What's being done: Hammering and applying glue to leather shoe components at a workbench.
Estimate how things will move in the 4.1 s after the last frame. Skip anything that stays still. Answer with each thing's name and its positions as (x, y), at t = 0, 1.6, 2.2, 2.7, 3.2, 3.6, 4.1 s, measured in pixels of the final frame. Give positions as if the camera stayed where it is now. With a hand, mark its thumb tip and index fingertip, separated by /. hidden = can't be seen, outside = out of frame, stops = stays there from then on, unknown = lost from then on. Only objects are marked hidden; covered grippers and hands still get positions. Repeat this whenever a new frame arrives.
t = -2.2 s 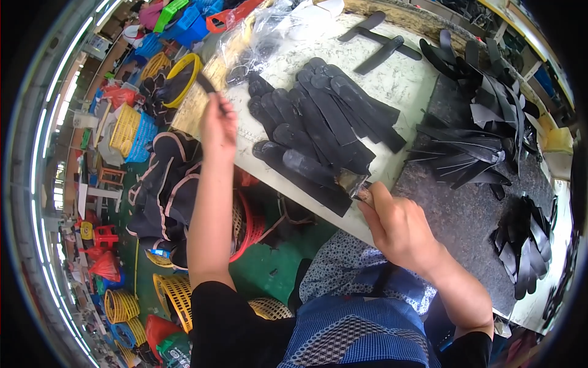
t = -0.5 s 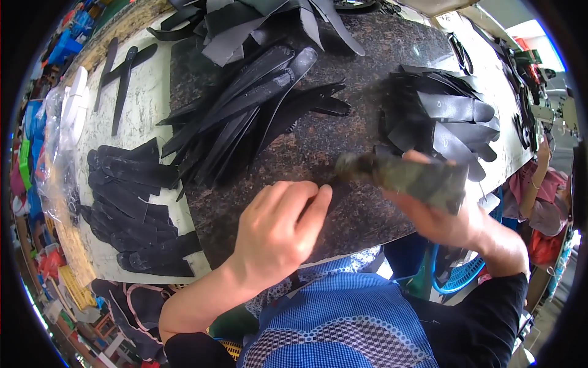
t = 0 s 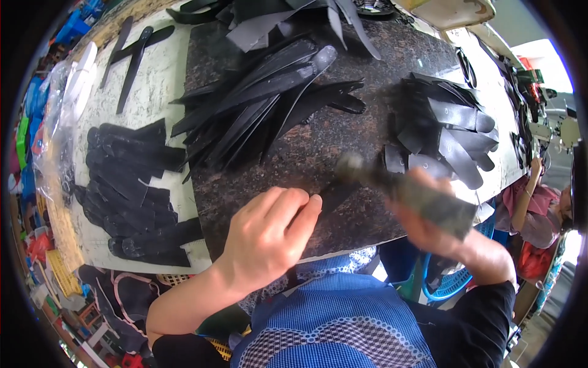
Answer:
metal hammer with wooden handle: (412, 193) (351, 226) (316, 256) (345, 234) (347, 224) (327, 241) (324, 242)
black leather strip with rounded end: (326, 201) (298, 221) (292, 221) (287, 236) (286, 242) (276, 247) (275, 245)
left hand: (303, 214)/(315, 198) (262, 250)/(259, 242) (252, 257)/(245, 252) (256, 252)/(251, 248) (257, 247)/(256, 238) (254, 248)/(247, 241) (257, 252)/(251, 247)
right hand: (391, 209)/(395, 197) (340, 239)/(338, 228) (321, 258)/(319, 237) (331, 253)/(332, 239) (334, 249)/(337, 230) (321, 256)/(324, 241) (313, 255)/(317, 238)

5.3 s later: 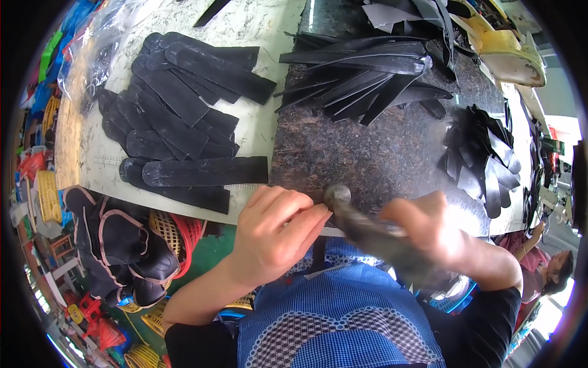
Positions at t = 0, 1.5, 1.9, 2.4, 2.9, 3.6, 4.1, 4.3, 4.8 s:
metal hammer with wooden handle: (384, 237) (392, 218) (395, 238) (396, 223) (393, 233) (409, 202) (408, 215) (455, 154) (438, 160)
black leather strip with rounded end: (338, 224) (344, 226) (346, 231) (347, 231) (347, 233) (339, 239) (333, 243) (381, 163) (375, 167)
left hand: (318, 217)/(319, 209) (330, 215)/(331, 205) (329, 217)/(334, 207) (331, 223)/(336, 214) (337, 216)/(341, 210) (345, 195)/(362, 179) (349, 191)/(359, 181) (363, 165)/(373, 158) (354, 181)/(368, 166)
right hand: (383, 230)/(393, 214) (390, 224)/(400, 212) (392, 226)/(403, 216) (388, 229)/(402, 214) (395, 228)/(403, 215) (409, 207)/(425, 195) (412, 209)/(422, 196) (429, 176)/(436, 160) (421, 182)/(430, 171)

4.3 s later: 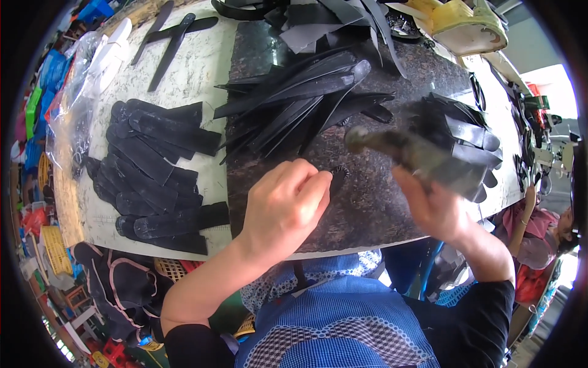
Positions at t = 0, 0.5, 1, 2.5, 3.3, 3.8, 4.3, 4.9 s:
metal hammer with wooden handle: (413, 155) (394, 165) (394, 164) (349, 236) (323, 239) (341, 209) (435, 150) hidden
black leather strip with rounded end: (334, 182) (329, 189) (323, 196) (327, 188) (319, 188) (314, 185) (314, 93) (315, 94)
left hand: (319, 187)/(325, 180) (313, 204)/(321, 189) (307, 206)/(312, 197) (285, 247)/(286, 228) (282, 248)/(272, 250) (286, 249)/(277, 252) (291, 151)/(296, 139) (174, 209)/(162, 215)
right hand: (389, 183)/(392, 166) (380, 191)/(386, 180) (381, 190)/(380, 178) (351, 231)/(350, 219) (323, 243)/(329, 229) (341, 224)/(343, 215) (436, 164)/(425, 180) unknown

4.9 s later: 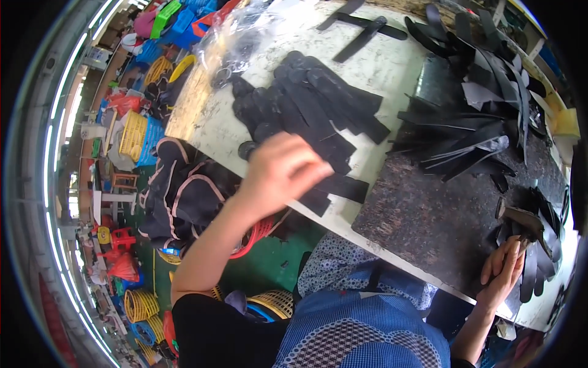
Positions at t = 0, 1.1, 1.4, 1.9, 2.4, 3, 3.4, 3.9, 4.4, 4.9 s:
metal hammer with wooden handle: hidden (515, 247) (489, 264) (501, 246) (491, 256) (477, 270) (469, 261) (462, 260) (444, 266) (440, 259)
black leather strip with rounded end: (329, 182) (467, 245) (467, 226) (469, 231) (455, 236) (442, 236) (435, 238) (450, 225) (443, 231) (438, 229)
left hand: (322, 165)/(308, 163) (457, 239)/(460, 232) (455, 227)/(467, 217) (448, 232)/(461, 229) (432, 236)/(450, 230) (415, 240)/(428, 231) (413, 237)/(420, 234) (412, 242)/(430, 228) (396, 244)/(409, 233) (385, 240)/(392, 233)

